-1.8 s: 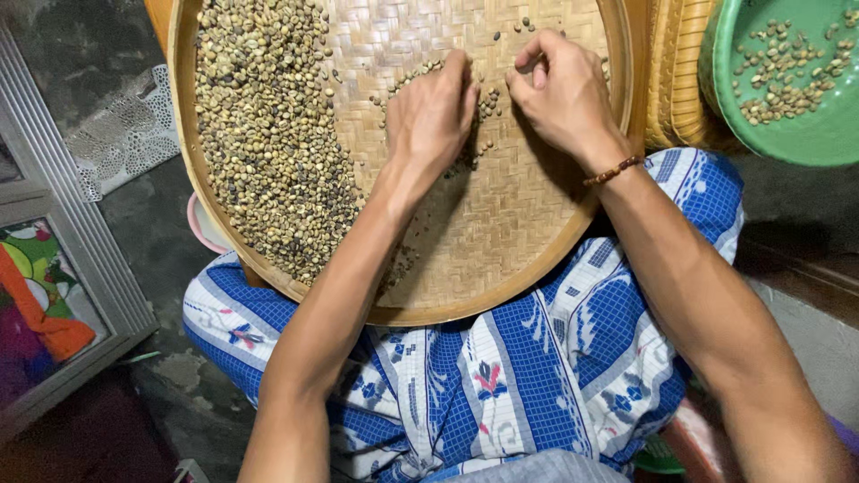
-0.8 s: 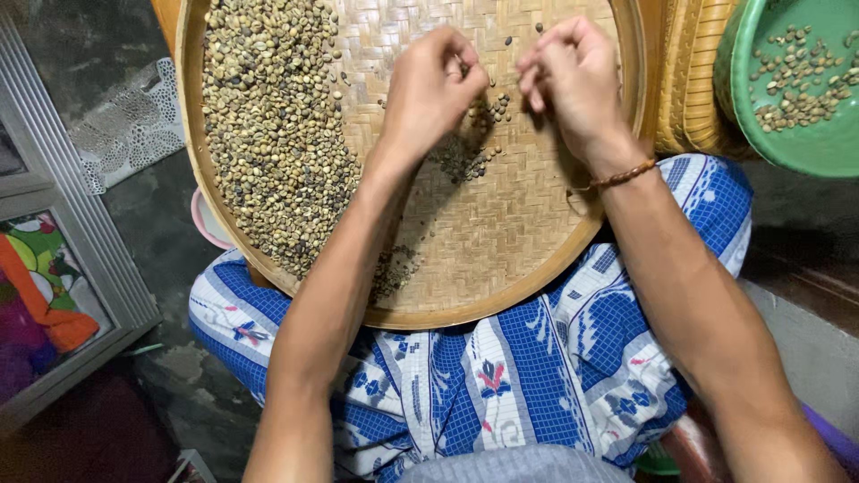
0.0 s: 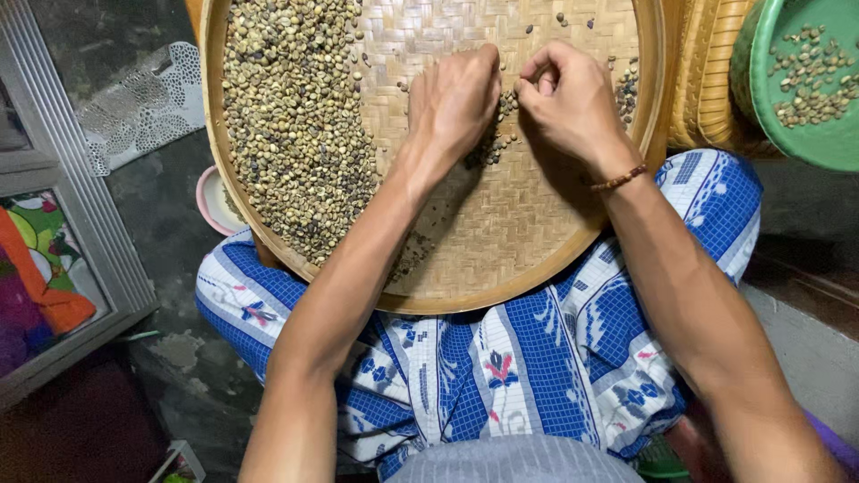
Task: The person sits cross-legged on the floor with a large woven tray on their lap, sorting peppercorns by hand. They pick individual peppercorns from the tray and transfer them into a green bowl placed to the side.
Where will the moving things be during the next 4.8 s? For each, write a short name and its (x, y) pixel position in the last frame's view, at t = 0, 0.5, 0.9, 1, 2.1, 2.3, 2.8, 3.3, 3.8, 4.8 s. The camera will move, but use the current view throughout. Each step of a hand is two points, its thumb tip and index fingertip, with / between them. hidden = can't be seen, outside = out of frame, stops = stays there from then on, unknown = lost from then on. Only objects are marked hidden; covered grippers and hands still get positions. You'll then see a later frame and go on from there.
handful of peppercorns: hidden hidden hidden hidden hidden hidden (539, 98) (571, 88) (529, 127) (560, 88)
handful of peppercorns: hidden hidden (453, 75) (467, 85) (453, 90) hidden hidden hidden hidden hidden
left hand: (480, 66)/(481, 82) (466, 77)/(470, 88) (469, 74)/(468, 70) (477, 82)/(477, 75) (473, 83)/(475, 71) (474, 95)/(480, 91) (482, 87)/(479, 86) (479, 106)/(482, 104) (488, 102)/(484, 105) (470, 126)/(469, 126)
right hand: (532, 87)/(532, 78) (550, 63)/(549, 67) (520, 93)/(518, 89) (519, 95)/(517, 94) (529, 112)/(534, 106) (532, 107)/(534, 103) (523, 107)/(526, 95) (545, 92)/(546, 89) (518, 132)/(524, 130) (540, 84)/(538, 80)

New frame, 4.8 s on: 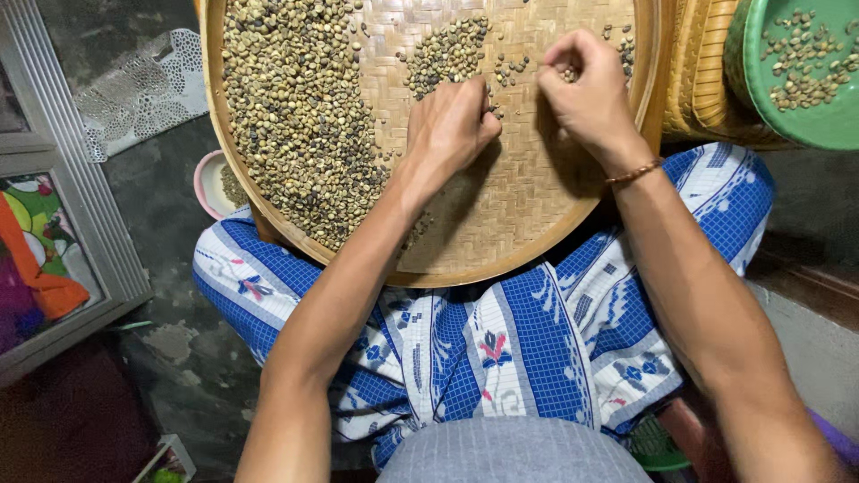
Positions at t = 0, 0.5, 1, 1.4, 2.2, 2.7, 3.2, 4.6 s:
handful of peppercorns: (568, 72) (530, 79) (539, 70) (537, 66) outside outside hidden hidden
handful of peppercorns: hidden (454, 75) (481, 91) (443, 79) hidden hidden hidden hidden
left hand: (477, 110)/(475, 111) (473, 68)/(469, 68) (485, 92)/(481, 89) (448, 49)/(452, 60) outside outside (526, 32)/(537, 44) (437, 103)/(429, 101)
right hand: (548, 68)/(546, 63) (521, 77)/(525, 76) (521, 74)/(523, 71) (520, 68)/(527, 68) outside outside (560, 106)/(576, 76) (475, 125)/(486, 119)

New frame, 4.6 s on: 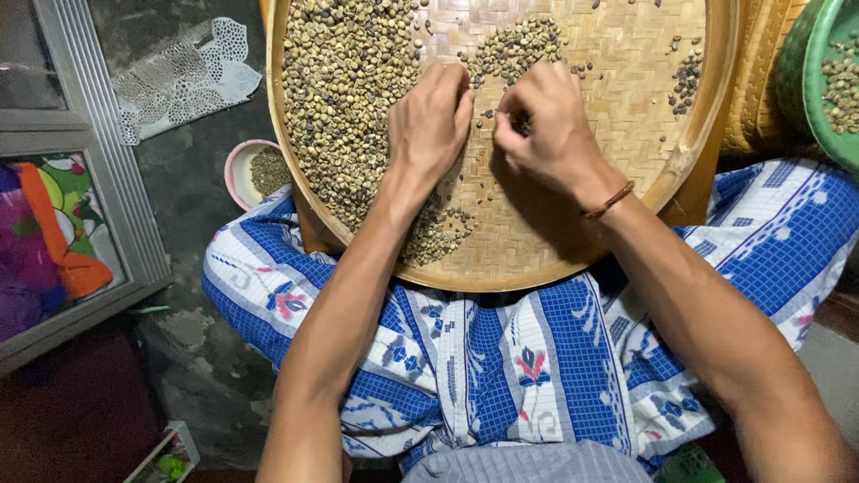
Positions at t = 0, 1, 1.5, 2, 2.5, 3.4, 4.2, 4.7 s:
left hand: (466, 90)/(458, 88) (457, 85)/(454, 84) (435, 67)/(435, 68) (459, 75)/(457, 76) (452, 72)/(458, 74) (455, 65)/(452, 71) (456, 68)/(456, 69) (443, 62)/(445, 63)
right hand: (502, 113)/(514, 108) (509, 56)/(513, 49) (503, 89)/(506, 72) (485, 83)/(489, 70) (520, 45)/(523, 36) (532, 1)/(529, 4) (521, 31)/(522, 26) (515, 77)/(518, 70)

